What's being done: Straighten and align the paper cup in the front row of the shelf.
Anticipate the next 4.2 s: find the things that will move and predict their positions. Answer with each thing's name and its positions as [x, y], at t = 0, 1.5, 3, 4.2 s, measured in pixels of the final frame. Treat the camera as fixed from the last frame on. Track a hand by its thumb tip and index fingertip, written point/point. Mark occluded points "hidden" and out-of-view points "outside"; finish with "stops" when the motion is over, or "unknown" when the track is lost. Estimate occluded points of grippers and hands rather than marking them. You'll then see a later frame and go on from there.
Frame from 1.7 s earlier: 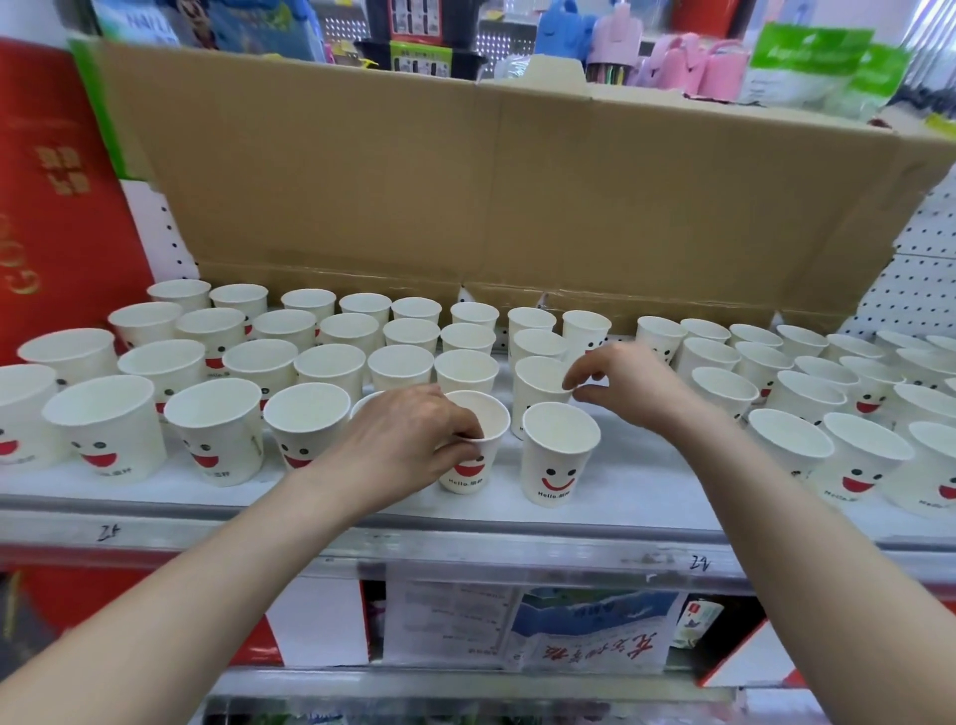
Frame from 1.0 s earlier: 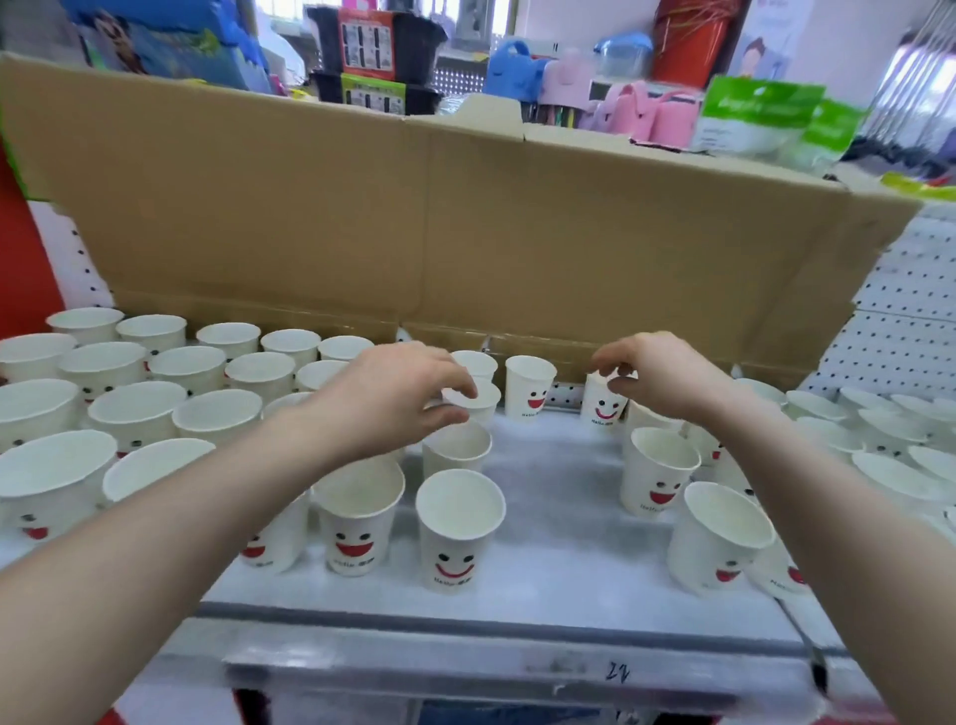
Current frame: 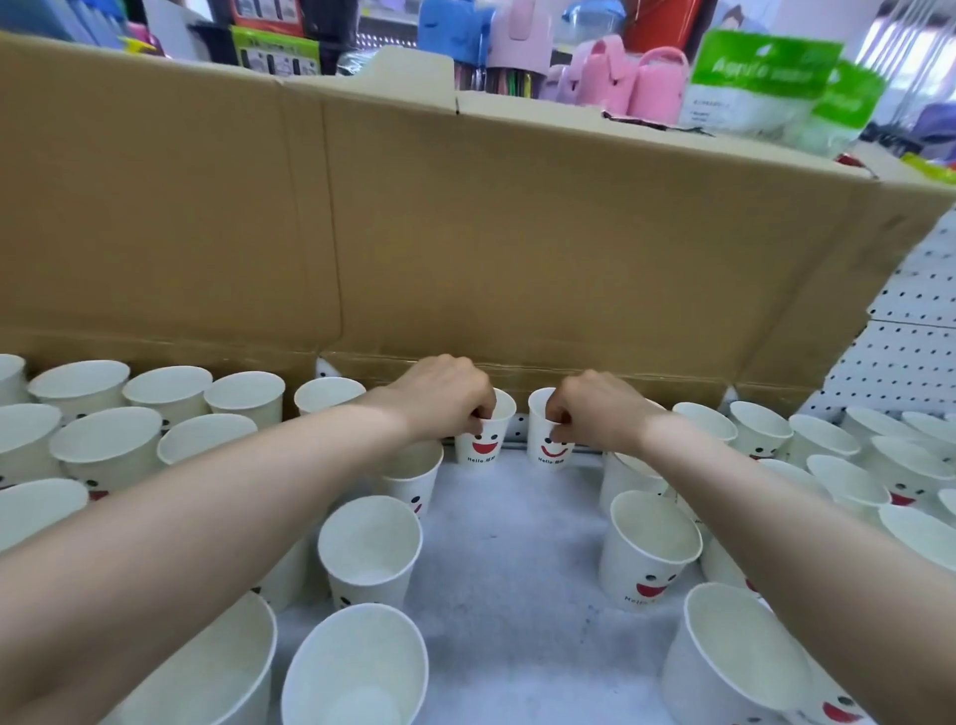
white paper cup with laughing face: [648, 549] [497, 495] [505, 489] [505, 489]
white paper cup with smiling face: [630, 477] [587, 487] [597, 488] [597, 488]
white paper cup with laughing face: [732, 658] [732, 658] [763, 701] [514, 606]
white paper cup with laughing face: [829, 700] [829, 700] [873, 719] [618, 612]
left hand: [474, 419]/[472, 419] [482, 498]/[473, 480] outside/[808, 724] [500, 604]/[511, 590]
right hand: [561, 433]/[581, 426] [613, 492]/[612, 484] [850, 669]/[850, 672] [630, 607]/[618, 600]

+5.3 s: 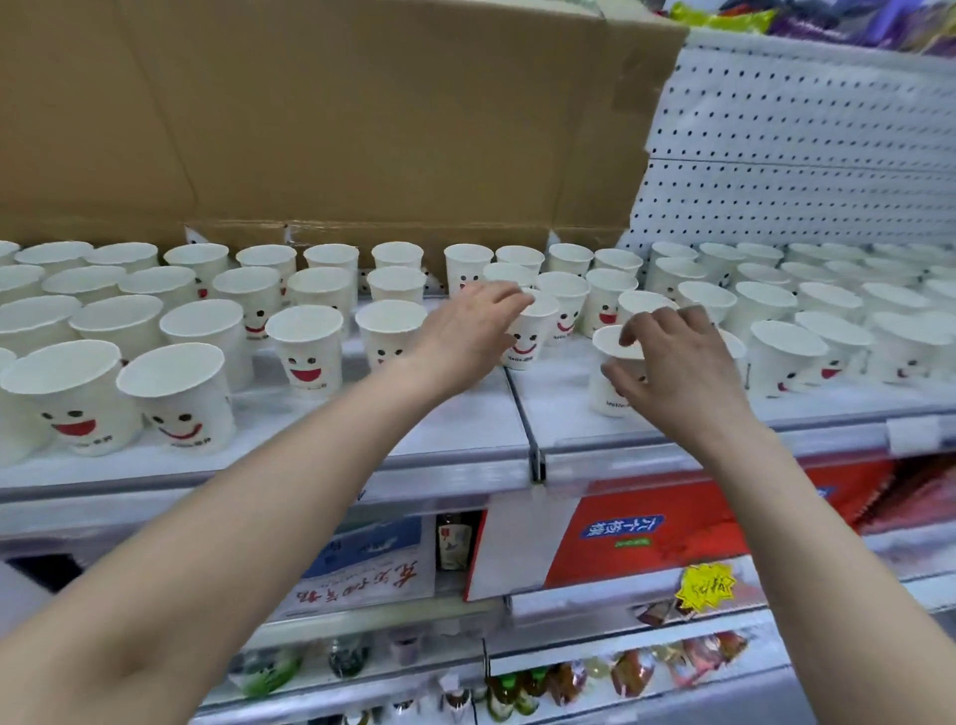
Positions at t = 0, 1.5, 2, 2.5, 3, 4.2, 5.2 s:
white paper cup with smiling face: [527, 329] [295, 400] [290, 400] [288, 401] [300, 398] stops
white paper cup with laughing face: [620, 369] [376, 393] [385, 392] [377, 394] [384, 382] stops
white paper cup with face print: [520, 259] [520, 259] [520, 259] [520, 259] [520, 259] [568, 263] [512, 259]
white paper cup with laughing face: [506, 277] [506, 277] [506, 277] [506, 277] [506, 277] [511, 292] [467, 299]
white paper cup with smiling face: [562, 302] [562, 302] [562, 302] [562, 302] [562, 302] [562, 302] [524, 300]
left hand: [510, 333]/[528, 294] [280, 389]/[288, 378] [283, 397]/[287, 392] [288, 394]/[289, 384] [416, 295]/[424, 274] [506, 283]/[506, 273] [459, 296]/[454, 296]
right hand: [618, 364]/[638, 347] [386, 393]/[393, 380] [392, 390]/[397, 383] [384, 393]/[382, 378] [552, 261]/[536, 258] [549, 260]/[548, 262] [536, 304]/[533, 302]

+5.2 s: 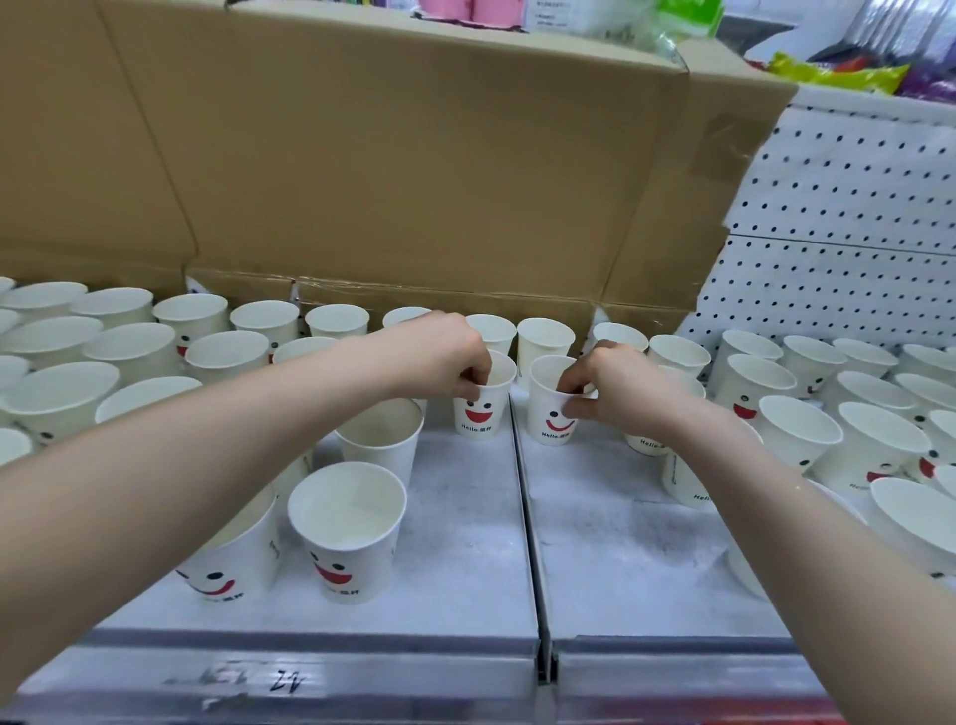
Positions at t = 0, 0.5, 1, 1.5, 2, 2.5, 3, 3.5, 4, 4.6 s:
white paper cup with laughing face: [690, 475] [690, 475] [732, 464] [600, 482] [504, 495] [498, 484] [528, 485] stops
white paper cup with smiling face: [751, 568] [751, 568] [817, 553] [731, 518] [600, 492] [584, 475] [584, 467] stops
white paper cup with smiling face: hidden hidden outside outside outside outside outside outside outside [593, 611]
white paper cup with laughing face: hidden hidden outside outside outside outside outside outside outside [668, 553]
left hand: [473, 390]/[468, 387] [544, 405]/[565, 378] [737, 466]/[730, 439] [581, 481]/[570, 472] [509, 490]/[504, 444] [514, 479]/[506, 414] [560, 482]/[565, 401] [952, 598]/[916, 465] [931, 549]/[875, 445] [552, 554]/[537, 450]
right hand: [569, 407]/[566, 403] [660, 399]/[642, 382] [828, 546]/[813, 520] [725, 526]/[735, 501] [585, 507]/[597, 426] [576, 477]/[584, 401] [624, 486]/[637, 394] outside [953, 524]/[949, 456] [640, 541]/[635, 456]

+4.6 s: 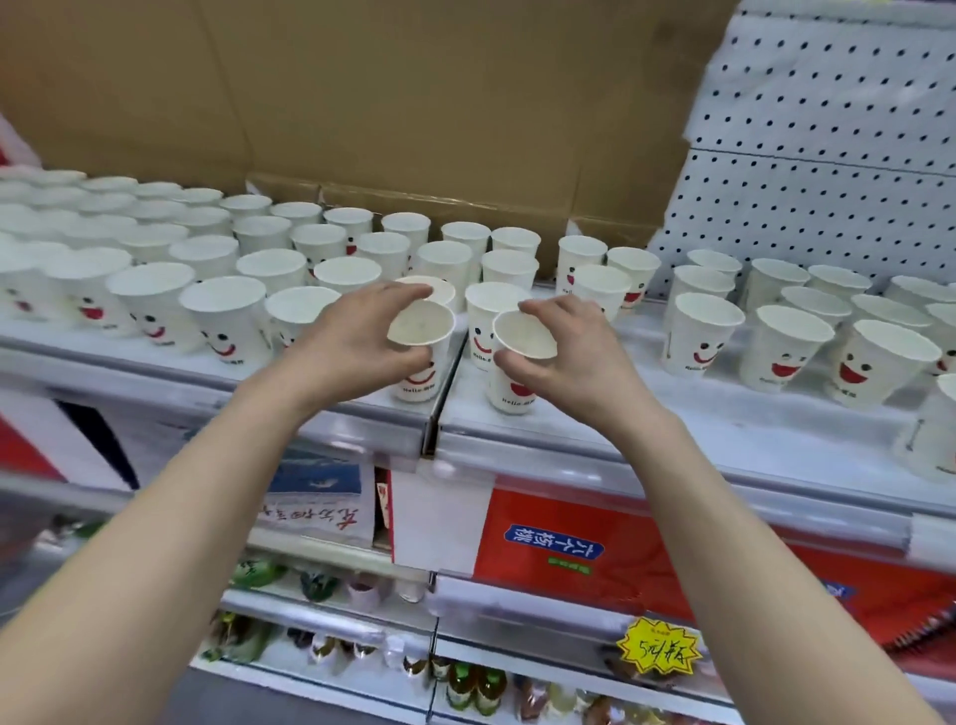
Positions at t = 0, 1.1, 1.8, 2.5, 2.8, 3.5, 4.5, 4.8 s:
white paper cup with laughing face: [300, 314] [300, 314] [300, 314] [300, 314] [294, 329] stops
white paper cup with smiling face: [491, 315] [491, 315] [485, 295] [499, 295] [503, 305] stops
white paper cup with smiling face: [420, 351] [401, 349] [404, 347] [404, 347] [404, 347] [394, 350] [403, 359] [403, 359]
white paper cup with laughing face: [520, 362] [482, 359] stops
left hand: [428, 344]/[434, 279] [402, 344]/[429, 284] [454, 295]/[442, 276] [337, 275]/[340, 249] [321, 315]/[330, 267] [319, 304]/[322, 254] [264, 307]/[252, 258] [269, 282]/[262, 238]
right hand: [500, 351]/[523, 303] [457, 325]/[490, 292] [473, 298]/[512, 289] [475, 297]/[508, 281] [410, 273]/[442, 256] [343, 313]/[394, 281] [330, 327]/[334, 321] [336, 308]/[335, 292]

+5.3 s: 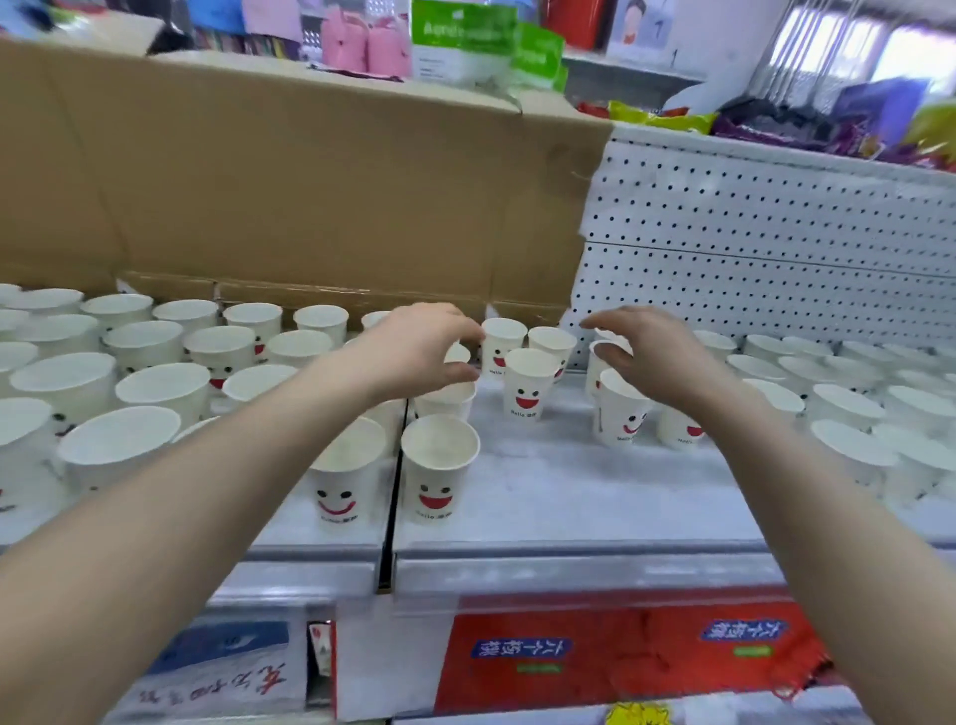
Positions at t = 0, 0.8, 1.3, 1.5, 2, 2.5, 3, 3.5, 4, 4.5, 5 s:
white paper cup with laughing face: [529, 381] [502, 377] stops
white paper cup with smiling face: [623, 407] [581, 391] [579, 387] [579, 387] [579, 387] [554, 377] [559, 379] [561, 370] stops
white paper cup with laughing face: [605, 363] [605, 363] [605, 363] [605, 363] [605, 363] [605, 363] [609, 367] [614, 371] [618, 375] [618, 389] [639, 396]
white paper cup with laughing face: [683, 425] [683, 425] [683, 425] [683, 425] [683, 425] [683, 425] [683, 425] [683, 425] [692, 408] [697, 423] [721, 424]
left hand: [489, 369]/[495, 336] [506, 370]/[505, 369] [506, 330]/[511, 325] [506, 328]/[510, 329] [523, 334]/[516, 331] [490, 367]/[487, 366] [488, 358]/[496, 342] [510, 371]/[515, 349] [615, 373]/[625, 363] [641, 413]/[632, 384] [634, 378]/[659, 358]
right hand: [602, 345]/[586, 329] [575, 361]/[594, 374] [565, 345]/[560, 342] [568, 339]/[563, 335] [577, 351]/[583, 355] [563, 376]/[568, 380] [546, 366]/[536, 340] [582, 374]/[571, 345] [695, 410]/[701, 410] [705, 418]/[704, 425] [731, 422]/[730, 429]

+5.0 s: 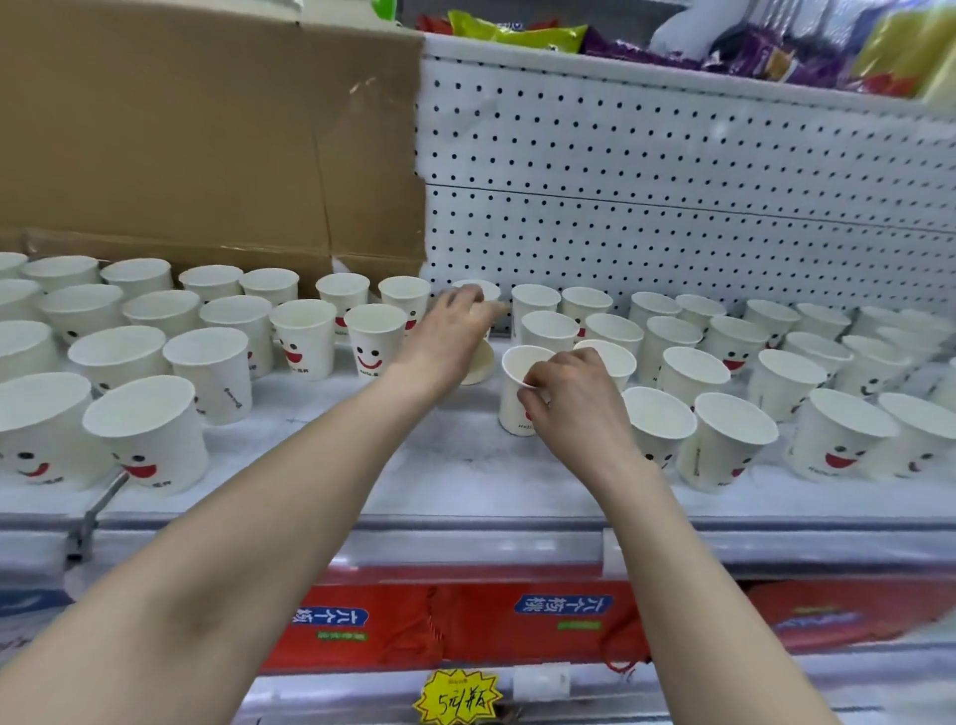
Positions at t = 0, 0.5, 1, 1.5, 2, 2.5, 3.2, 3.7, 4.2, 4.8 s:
white paper cup with laughing face: [305, 336] [305, 336] [305, 336] [305, 336] [305, 336] [305, 336] [317, 319] stops
white paper cup with smiling face: [375, 338] [375, 338] [375, 338] [375, 338] [375, 338] [375, 338] [380, 324] [362, 322] stops
white paper cup with laughing face: [475, 359] [416, 412] [399, 413] [319, 386] [317, 387] [296, 380] [300, 379] [300, 379] [301, 389] [305, 377]
white paper cup with laughing face: [524, 390] [505, 399] [463, 402] [385, 394] [377, 394] [347, 389] [374, 388] [374, 388] [372, 383] [380, 383]
left hand: [454, 339]/[490, 317] [368, 365]/[398, 351] [428, 438]/[365, 354] [345, 415]/[279, 355] [291, 378]/[324, 361] [279, 368]/[302, 346] [327, 326]/[338, 292] [315, 314]/[318, 292] [293, 371]/[302, 359] [200, 275]/[217, 268]
right hand: [529, 389]/[534, 397] [502, 399]/[510, 389] [443, 403]/[493, 336] [366, 398]/[413, 336] [375, 388]/[379, 344] [347, 355]/[362, 325] [414, 323]/[400, 325] [398, 308]/[388, 313] [351, 383]/[365, 384] [338, 301]/[340, 307]

